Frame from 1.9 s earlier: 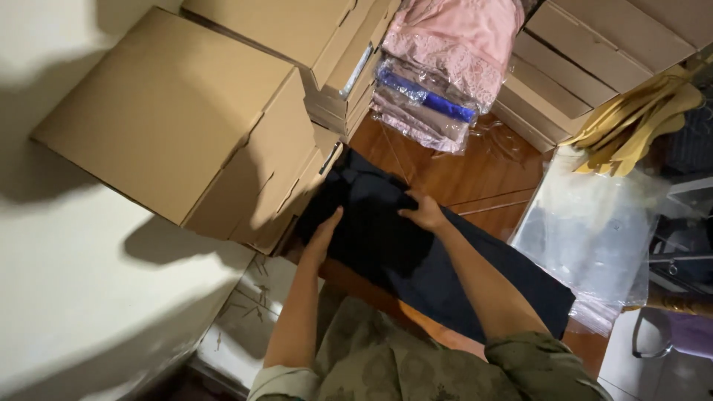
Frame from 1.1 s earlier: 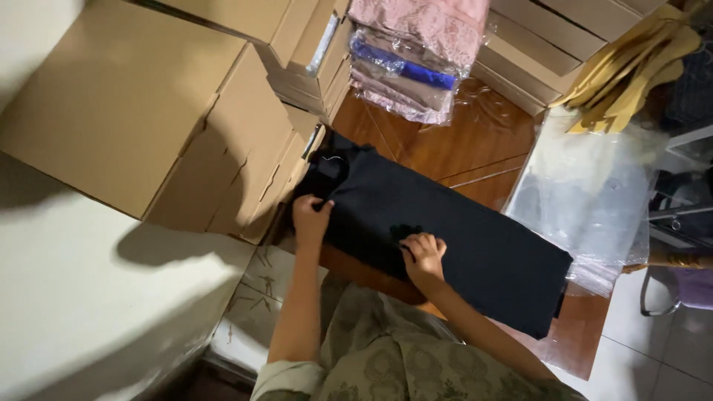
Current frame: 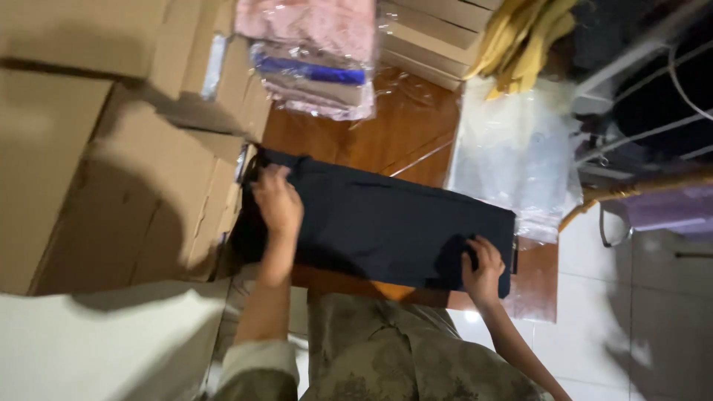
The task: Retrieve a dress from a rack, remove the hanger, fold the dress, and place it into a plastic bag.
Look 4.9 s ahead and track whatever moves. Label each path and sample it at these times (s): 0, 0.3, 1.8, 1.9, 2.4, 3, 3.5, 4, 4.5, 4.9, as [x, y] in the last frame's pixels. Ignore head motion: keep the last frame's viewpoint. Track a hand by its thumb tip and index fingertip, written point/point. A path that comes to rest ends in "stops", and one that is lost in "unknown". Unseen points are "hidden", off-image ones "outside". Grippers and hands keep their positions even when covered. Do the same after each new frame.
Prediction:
black dress: [377, 225] [361, 225] [389, 227] [388, 226] [428, 224] [385, 224] [379, 219] [381, 218] [377, 209] [396, 194]
left hand: [294, 189]/[291, 174] [388, 234]/[386, 209] [424, 236]/[435, 213] [427, 243]/[440, 228] [365, 214]/[356, 203] [378, 214]/[358, 205] [355, 208]/[341, 190] [376, 218]/[371, 193] [373, 236]/[360, 203] [384, 220]/[368, 188]
right hand: [462, 256]/[467, 243] [482, 247]/[494, 246] [464, 232]/[476, 217] [466, 233]/[484, 227] [484, 223]/[505, 212] [413, 246]/[414, 230] [379, 256]/[380, 224] [408, 215]/[426, 196] [398, 212]/[396, 202] [409, 195]/[410, 172]

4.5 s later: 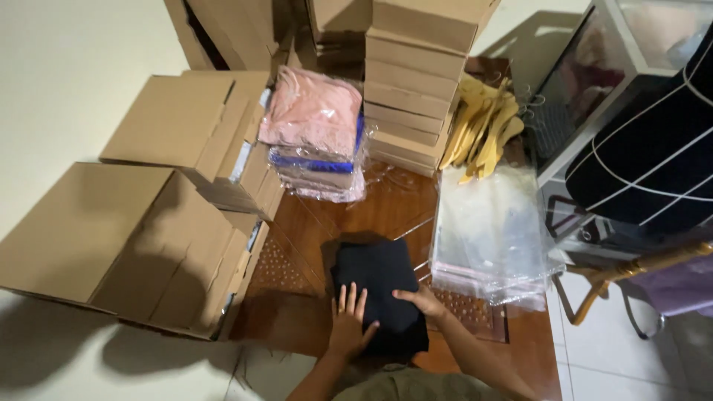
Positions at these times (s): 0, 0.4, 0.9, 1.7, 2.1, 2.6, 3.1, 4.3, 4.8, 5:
black dress: [381, 295] [396, 280] [395, 293] [401, 305] [402, 296] [412, 300] [405, 304] stops
clear plastic bag: hidden hidden hidden hidden hidden hidden hidden [519, 238] [569, 240] [599, 249]
left hand: [378, 321]/[364, 289] [388, 305]/[371, 276] [350, 280]/[346, 282] [361, 268]/[356, 268] [387, 298]/[388, 276] [404, 319]/[399, 281] [428, 342]/[434, 304] [498, 301]/[492, 272] [496, 297]/[488, 271] [495, 303]/[487, 270]
right hand: [398, 295]/[398, 287] [404, 278]/[405, 259] [396, 340]/[375, 317] [443, 299]/[448, 297] [404, 322]/[405, 296] [411, 327]/[425, 301] [479, 329]/[479, 315] [534, 304]/[535, 299] [613, 289]/[625, 284] [639, 302]/[654, 300]

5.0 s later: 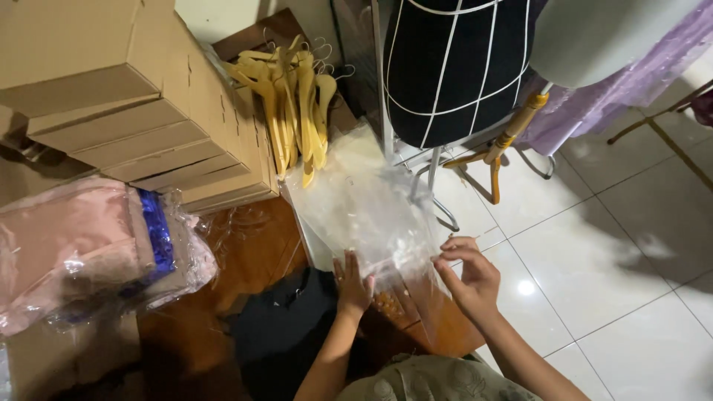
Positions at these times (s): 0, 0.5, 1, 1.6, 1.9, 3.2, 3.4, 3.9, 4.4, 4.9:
clear plastic bag: [379, 228] [329, 305] [291, 312] [321, 266] [309, 274] [265, 296] [265, 296] [262, 292] [294, 278] [294, 285]
left hand: [375, 280]/[355, 252] [320, 296]/[331, 303] [241, 350]/[277, 330] [312, 339]/[312, 325] [318, 329]/[314, 319] [316, 331]/[305, 312] [293, 328]/[294, 312] [244, 335]/[230, 323] [261, 376]/[217, 374] [295, 328]/[298, 318]
right hand: [431, 263]/[439, 255] [268, 370]/[256, 354] [274, 347]/[262, 338] [378, 284]/[394, 267] [384, 286]/[392, 283] [316, 321]/[312, 318] [316, 320]/[311, 315] [264, 345]/[249, 347] [313, 329]/[305, 332] [320, 337]/[306, 330]

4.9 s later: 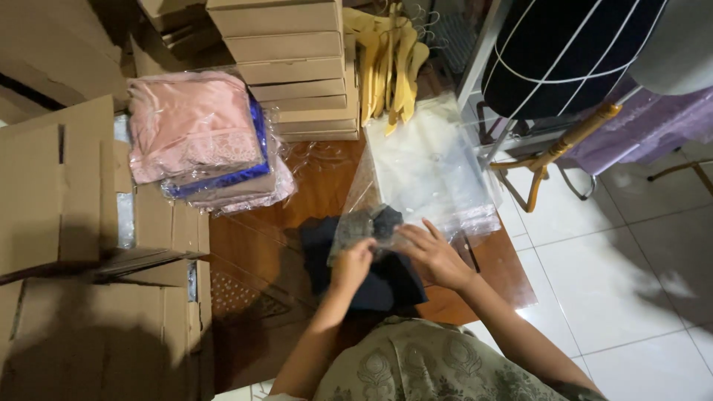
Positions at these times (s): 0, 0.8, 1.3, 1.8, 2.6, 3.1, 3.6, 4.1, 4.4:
black dress: [362, 265] [356, 259] [395, 263] [485, 239] [482, 227] [446, 247] [441, 220] [427, 210] [427, 209]
clear plastic bag: [384, 206] [309, 192] [329, 192] [343, 201] [357, 197] [342, 211] [345, 205] [336, 190] [336, 194]
left hand: [368, 251]/[374, 242] [274, 236]/[273, 226] [296, 213]/[293, 224] [373, 228]/[366, 205] [414, 244]/[408, 206] [414, 249]/[394, 204] [405, 257]/[395, 217] [377, 250]/[371, 215] [394, 250]/[384, 216]
right hand: [409, 254]/[398, 243] [366, 260]/[382, 244] [415, 265]/[424, 250] [517, 260]/[532, 228] [499, 240]/[507, 235] [452, 260]/[457, 266] [428, 224]/[422, 231] [399, 224]/[397, 238] [389, 235]/[392, 252]

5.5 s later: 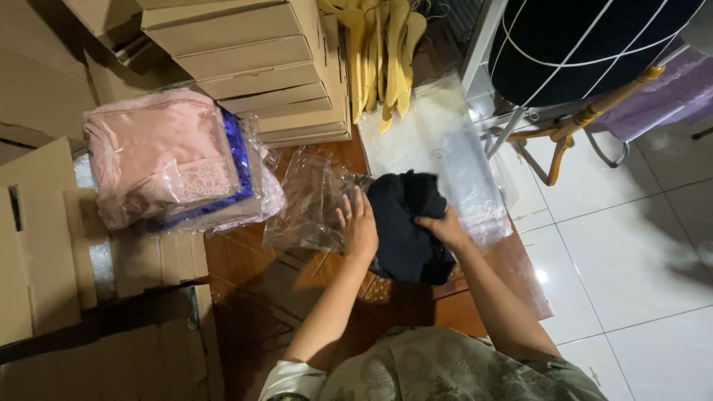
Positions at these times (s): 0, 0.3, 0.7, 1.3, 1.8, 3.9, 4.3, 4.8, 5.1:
black dress: [408, 225] [405, 233] [406, 247] [402, 241] [385, 248] [366, 237] [362, 239] [369, 240] [371, 240]
clear plastic bag: [317, 203] [315, 201] [341, 201] [337, 203] [332, 209] [372, 241] [367, 243] [374, 242] [375, 241]
left hand: [365, 227]/[364, 195] [376, 224]/[370, 181] [389, 248]/[394, 205] [380, 267]/[380, 234] [394, 227]/[407, 205] [382, 285]/[355, 276] [402, 297]/[407, 289] [328, 260]/[325, 260] [342, 297]/[340, 291]
right hand: [413, 223]/[424, 205] [415, 248]/[415, 223] [415, 232]/[427, 223] [410, 232]/[421, 227] [405, 257]/[410, 241] [389, 238]/[399, 246] [388, 256]/[385, 230] [390, 224]/[404, 213] [416, 219]/[420, 205]

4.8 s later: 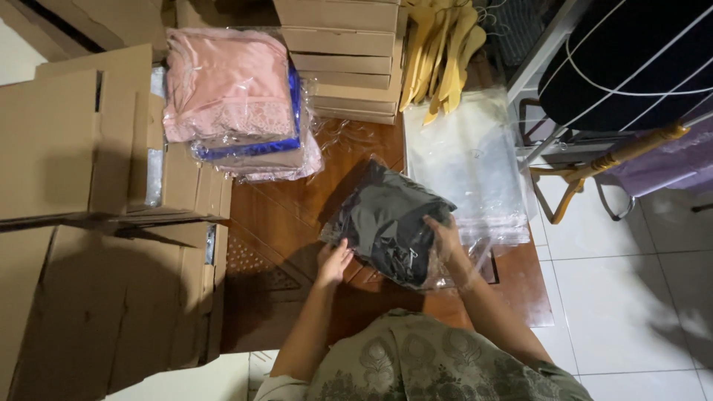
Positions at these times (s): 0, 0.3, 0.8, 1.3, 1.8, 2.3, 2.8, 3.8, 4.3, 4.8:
black dress: [392, 225] [392, 227] [393, 230] [387, 244] [392, 252] [403, 245] [408, 250] [393, 225] [397, 232] [396, 244]
clear plastic bag: [397, 228] [396, 228] [400, 232] [389, 241] [396, 247] [404, 238] [409, 241] [393, 239] [397, 239] [396, 247]
left hand: [345, 238]/[340, 240] [351, 277]/[349, 272] [348, 240]/[338, 237] [358, 297]/[351, 299] [341, 224]/[330, 227] [357, 219]/[356, 212] [378, 186]/[372, 191] [354, 276]/[355, 270] [348, 280]/[349, 279] [349, 280]/[356, 280]
right hand: [422, 210]/[435, 204] [442, 214]/[447, 202] [478, 237]/[466, 236] [473, 195]/[486, 176] [449, 253]/[451, 258] [467, 201]/[463, 212] [458, 199]/[454, 208] [435, 283]/[434, 271] [451, 286]/[451, 285] [456, 276]/[452, 277]

